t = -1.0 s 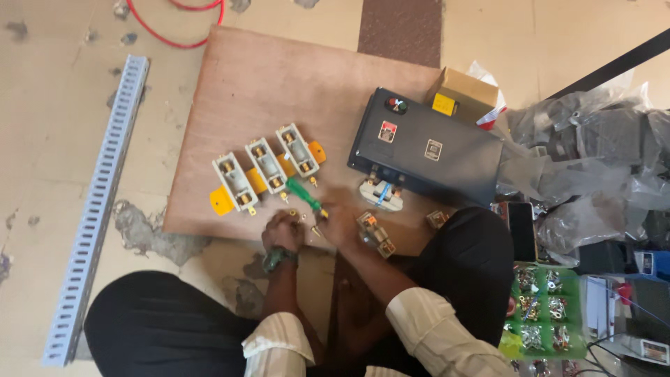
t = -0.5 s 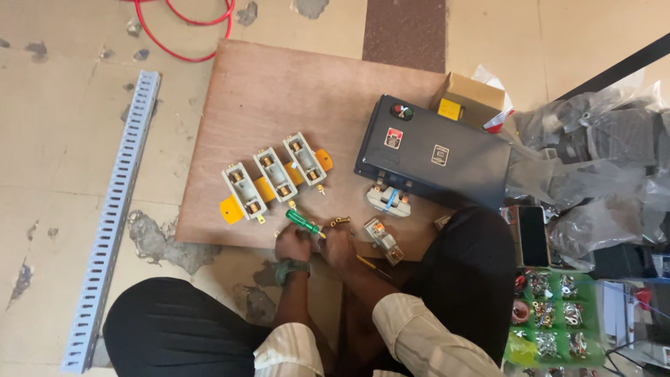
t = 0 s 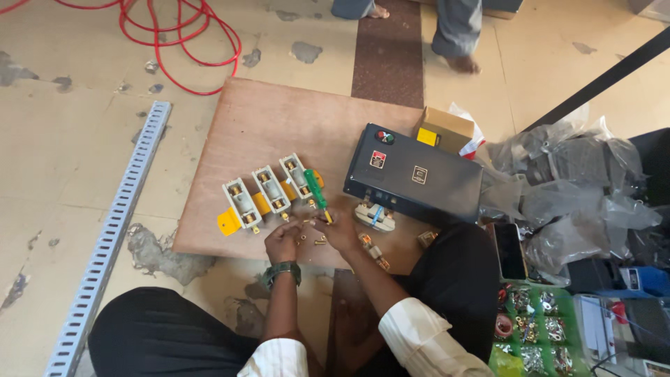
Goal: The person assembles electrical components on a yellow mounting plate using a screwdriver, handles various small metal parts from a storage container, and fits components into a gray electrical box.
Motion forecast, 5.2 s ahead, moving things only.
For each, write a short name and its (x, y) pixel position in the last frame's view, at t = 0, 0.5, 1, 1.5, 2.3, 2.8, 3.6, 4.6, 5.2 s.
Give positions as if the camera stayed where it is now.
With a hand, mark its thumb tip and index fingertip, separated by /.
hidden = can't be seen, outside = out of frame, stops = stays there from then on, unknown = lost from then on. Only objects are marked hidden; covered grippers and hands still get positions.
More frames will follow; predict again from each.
green-handled screwdriver: (328, 216) (328, 214) (330, 210) (322, 216) (324, 220) (323, 219) (324, 218) (368, 193) (338, 185)
yellow mounting plate with three fuse holders: (271, 191) (271, 191) (271, 191) (271, 191) (271, 191) (271, 191) (271, 191) (272, 190) (292, 188)
left hand: (296, 220)/(297, 213) (310, 223)/(305, 214) (299, 231)/(307, 207) (301, 224)/(299, 209) (300, 217)/(302, 210) (309, 226)/(306, 205) (318, 224)/(320, 210) (243, 219)/(239, 211) (281, 224)/(281, 219)
right hand: (311, 222)/(312, 217) (307, 227)/(310, 220) (314, 223)/(311, 212) (309, 229)/(308, 223) (309, 228)/(306, 224) (308, 228)/(305, 223) (309, 228)/(308, 222) (361, 195)/(358, 196) (335, 184)/(333, 180)

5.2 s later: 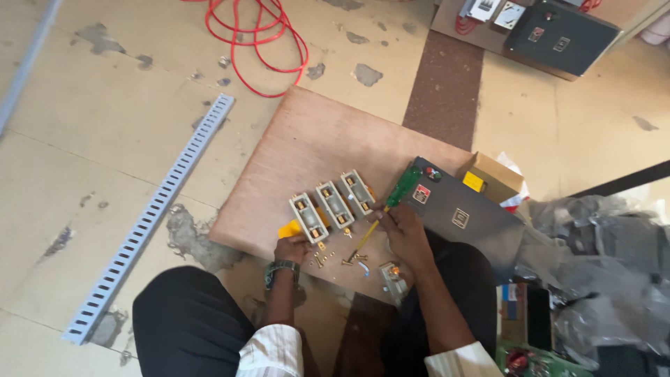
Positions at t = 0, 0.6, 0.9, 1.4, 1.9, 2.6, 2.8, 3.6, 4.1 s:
green-handled screwdriver: (382, 215) (379, 216) (379, 215) (381, 215) (380, 219) (367, 222) (366, 230) (377, 229) (377, 228)
left hand: (312, 237)/(313, 231) (318, 263)/(319, 261) (328, 266)/(328, 261) (327, 264)/(326, 261) (326, 252)/(323, 247) (330, 246)/(326, 242) stops
right hand: (380, 213)/(377, 208) (376, 217)/(373, 211) (374, 217)/(371, 212) (374, 216)/(372, 213) (374, 218)/(370, 213) (363, 228)/(362, 218) (363, 239)/(361, 231) (374, 235)/(373, 230) (373, 234)/(373, 229)

